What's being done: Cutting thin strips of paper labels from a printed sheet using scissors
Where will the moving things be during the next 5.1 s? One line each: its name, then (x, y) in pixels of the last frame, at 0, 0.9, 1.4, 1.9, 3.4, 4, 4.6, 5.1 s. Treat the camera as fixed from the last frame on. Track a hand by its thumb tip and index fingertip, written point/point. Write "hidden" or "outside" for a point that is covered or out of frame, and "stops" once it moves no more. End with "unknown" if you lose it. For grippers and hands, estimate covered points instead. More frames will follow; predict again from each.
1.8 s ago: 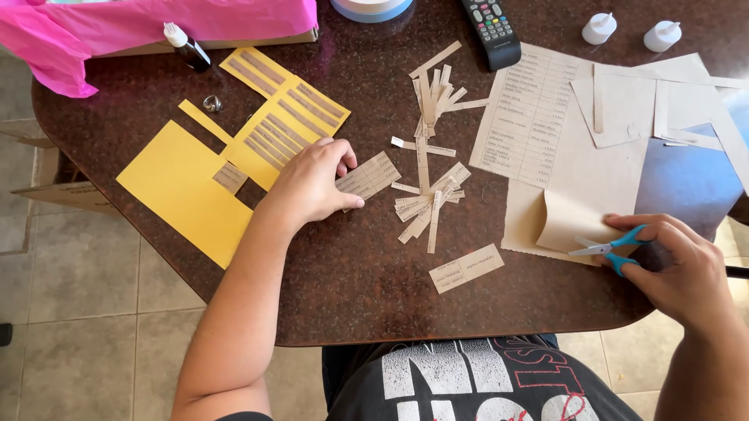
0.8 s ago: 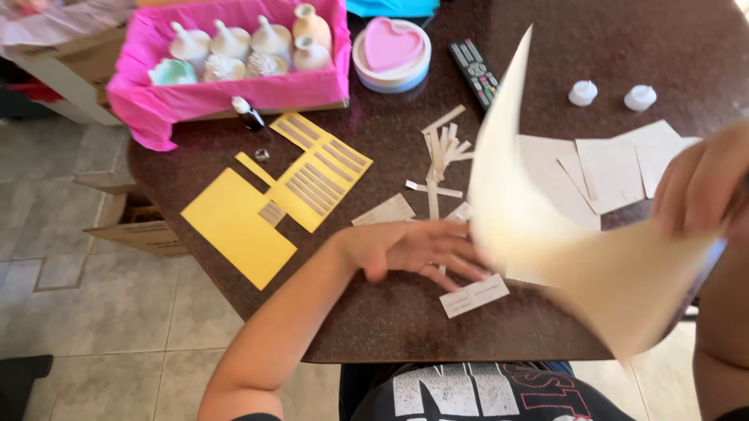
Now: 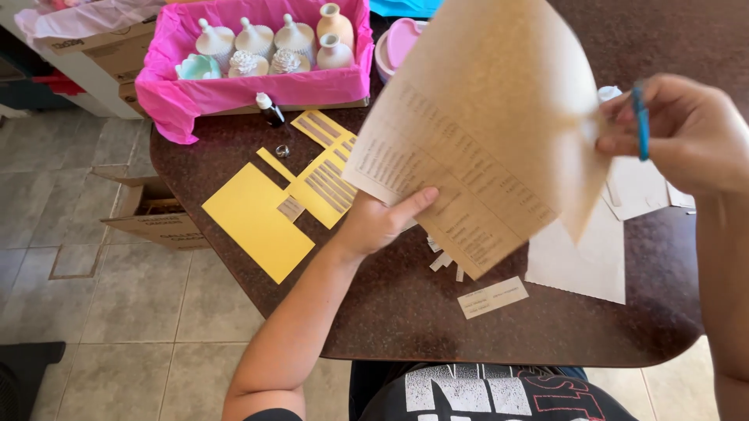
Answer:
blue-handled scissors: (640, 119) (467, 248) (468, 247) (466, 242) (468, 237) (472, 236) (476, 233) (481, 231)
brown sheet with printed label table: (474, 152) (364, 152) (380, 168) (377, 179) (384, 178) (389, 182) (397, 184) (418, 201)
left hand: (436, 197)/(430, 155) (415, 185)/(423, 202) (441, 190)/(421, 163) (434, 188)/(425, 168) (444, 195)/(440, 175) (450, 198)/(448, 180) (457, 199)/(458, 186) (455, 230)/(462, 204)
right hand: (610, 142)/(629, 115) (457, 278)/(471, 279) (452, 268)/(465, 270) (454, 263)/(464, 271) (454, 257)/(466, 275) (458, 257)/(467, 277) (458, 250)/(466, 270) (463, 250)/(467, 269)

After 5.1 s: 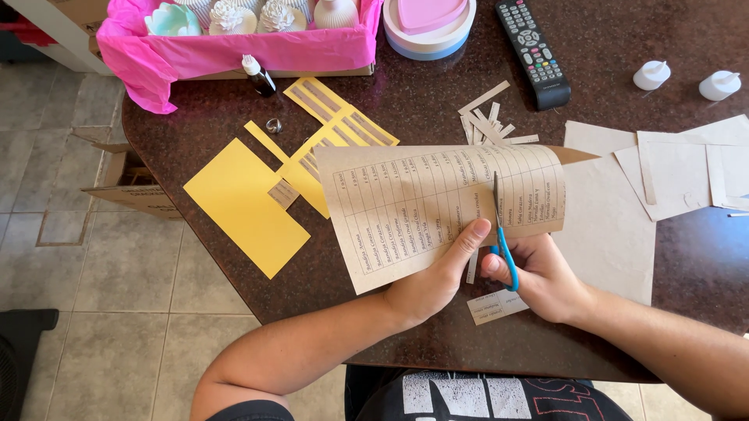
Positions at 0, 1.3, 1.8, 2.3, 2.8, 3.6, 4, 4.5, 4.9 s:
blue-handled scissors: (500, 234) (495, 191) (525, 202) (522, 197) (521, 194) (528, 192) (529, 190) (539, 230) (610, 362)
brown sheet with printed label table: (433, 205) (438, 160) (464, 161) (460, 163) (460, 162) (463, 166) (466, 166) (447, 178) (434, 213)
left hand: (476, 242)/(485, 210) (403, 163)/(402, 112) (422, 177)/(417, 116) (422, 177)/(415, 121) (419, 176)/(411, 119) (426, 185)/(421, 127) (429, 187)/(424, 130) (427, 152)/(449, 89) (428, 180)/(476, 129)
right hand: (479, 255)/(481, 275) (497, 192)/(495, 242) (501, 216)/(502, 234) (502, 213)/(510, 236) (499, 212)/(508, 235) (504, 214)/(517, 242) (505, 212)/(522, 239) (538, 265)/(542, 279) (631, 405)/(653, 392)

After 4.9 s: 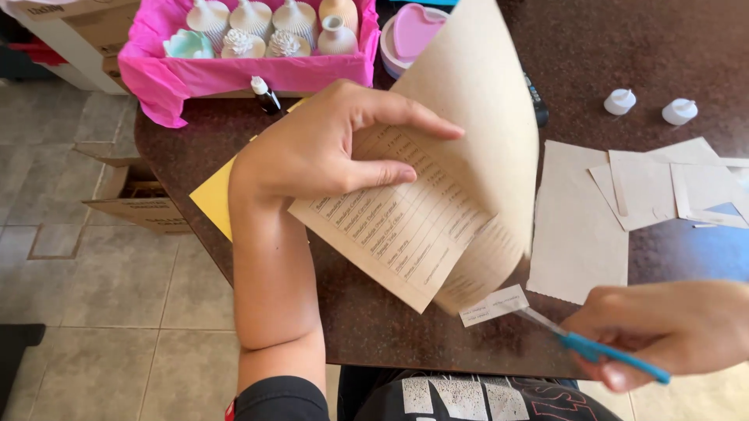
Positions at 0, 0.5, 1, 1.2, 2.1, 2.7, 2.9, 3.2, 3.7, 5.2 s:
blue-handled scissors: (579, 343) (556, 288) (550, 281) (550, 280) (551, 271) (549, 268) stops
brown sheet with printed label table: (421, 205) (422, 230) (427, 229) (424, 228) (439, 220) (447, 220) (447, 219) (442, 220) (442, 227) (456, 246)
left hand: (417, 177)/(456, 134) (418, 202)/(463, 163) (426, 196)/(470, 153) (431, 197)/(473, 153) (435, 198)/(480, 149) (439, 192)/(483, 143) (440, 193)/(482, 142) (440, 193)/(481, 144) (444, 202)/(489, 156) (463, 222)/(517, 179)
right hand: (594, 375)/(619, 371) (571, 330)/(572, 334) (555, 322)/(570, 306) (558, 319)/(574, 305) (554, 308)/(579, 300) (549, 307)/(589, 299) (549, 307)/(582, 302) (546, 304)/(581, 303) (545, 302)/(587, 294) (539, 298)/(571, 297)

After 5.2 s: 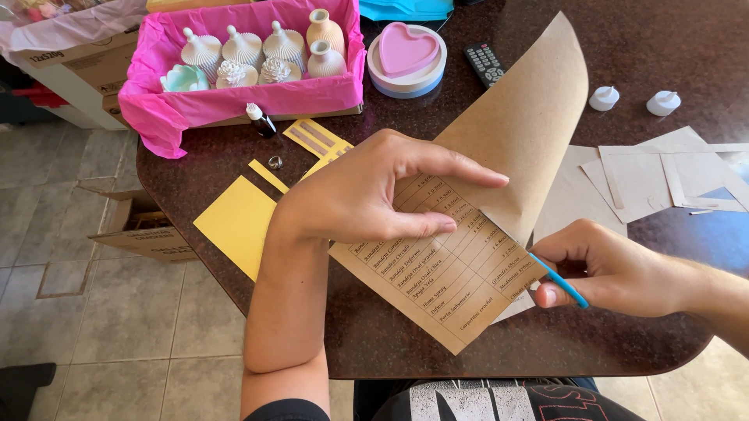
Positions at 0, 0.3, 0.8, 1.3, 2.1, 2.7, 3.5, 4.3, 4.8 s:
blue-handled scissors: (543, 267) (535, 263) (537, 260) (534, 260) (531, 258) (529, 256) (526, 260) (523, 262) (616, 268)
brown sheet with printed label table: (451, 251) (450, 257) (450, 257) (452, 275) (452, 276) (457, 282) (454, 285) (461, 303) (459, 284)
left hand: (455, 228)/(502, 183) (458, 234)/(508, 193) (462, 222)/(505, 180) (475, 242)/(522, 190) (475, 240)/(521, 188) (479, 246)/(527, 196) (473, 235)/(515, 198) (479, 245)/(517, 206) (474, 246)/(516, 205)
right hand: (539, 297)/(572, 293) (537, 300)/(566, 297) (537, 300)/(567, 294) (535, 297)/(554, 290) (535, 295)/(558, 291) (532, 293)/(567, 284) (530, 298)/(563, 287) (524, 298)/(557, 288) (609, 298)/(592, 264)

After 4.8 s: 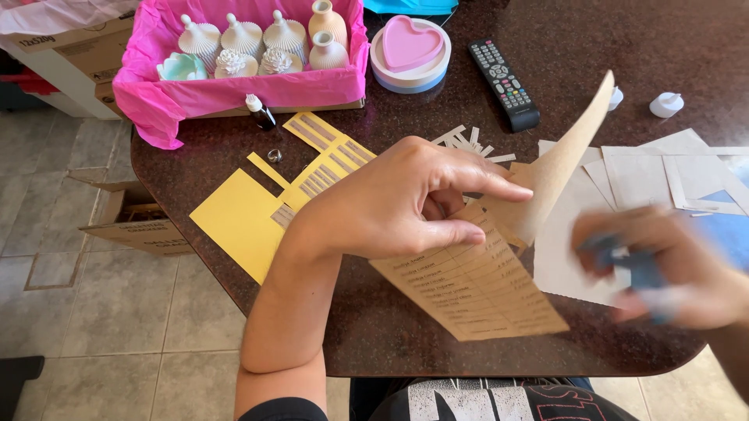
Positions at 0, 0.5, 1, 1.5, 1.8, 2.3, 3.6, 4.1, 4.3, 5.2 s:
blue-handled scissors: (626, 267) (696, 129) (637, 120) (540, 201) (662, 125) (519, 231) (506, 247) stops
brown sheet with printed label table: (468, 281) (457, 303) (455, 256) (460, 293) (485, 171) (413, 194) (416, 192) (419, 197) (418, 198) (413, 196)
large brown paper offcut: (556, 170) (577, 188) (618, 177) (637, 179) stops
left hand: (484, 242)/(529, 201) (480, 261)/(549, 192) (491, 234)/(485, 175) (503, 236)/(493, 185) (518, 173)/(527, 161) (476, 196)/(471, 168) (486, 201)/(489, 196) (490, 203)/(495, 198) (491, 202)/(496, 196) (483, 205)/(489, 200)
right hand: (620, 297)/(600, 262) (629, 162)/(659, 127) (626, 127)/(659, 116) (507, 223)/(535, 201) (575, 160)/(602, 154) (501, 264)/(491, 260) (487, 274)/(489, 268) (487, 269)/(491, 265) (486, 268)/(492, 266) (487, 269)/(502, 272)

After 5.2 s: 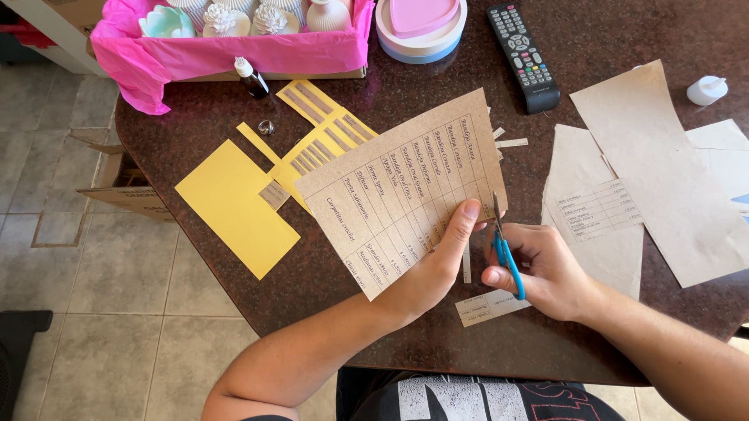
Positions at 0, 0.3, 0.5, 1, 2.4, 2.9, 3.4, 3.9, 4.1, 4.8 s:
blue-handled scissors: (502, 243) (502, 242) (501, 242) (503, 243) (523, 232) (536, 238) (535, 240) (540, 250) stops
brown sheet with printed label table: (401, 189) (400, 189) (399, 189) (408, 195) (434, 187) (449, 195) (448, 198) (458, 202) (458, 202) (463, 206)
left hand: (478, 206)/(487, 199) (473, 206)/(484, 201) (472, 206)/(484, 201) (475, 202)/(490, 192) (481, 214)/(492, 219) (473, 206)/(479, 225) (480, 213)/(486, 235) (505, 220)/(509, 249) (502, 224)/(505, 253) (492, 220)/(485, 205)
right hand: (480, 271)/(497, 273) (483, 269)/(503, 275) (484, 269)/(505, 276) (481, 268)/(501, 276) (483, 255)/(500, 264) (480, 244)/(498, 256) (481, 242)/(503, 261) (481, 247)/(504, 258) (484, 247)/(508, 261) (507, 253)/(495, 232)

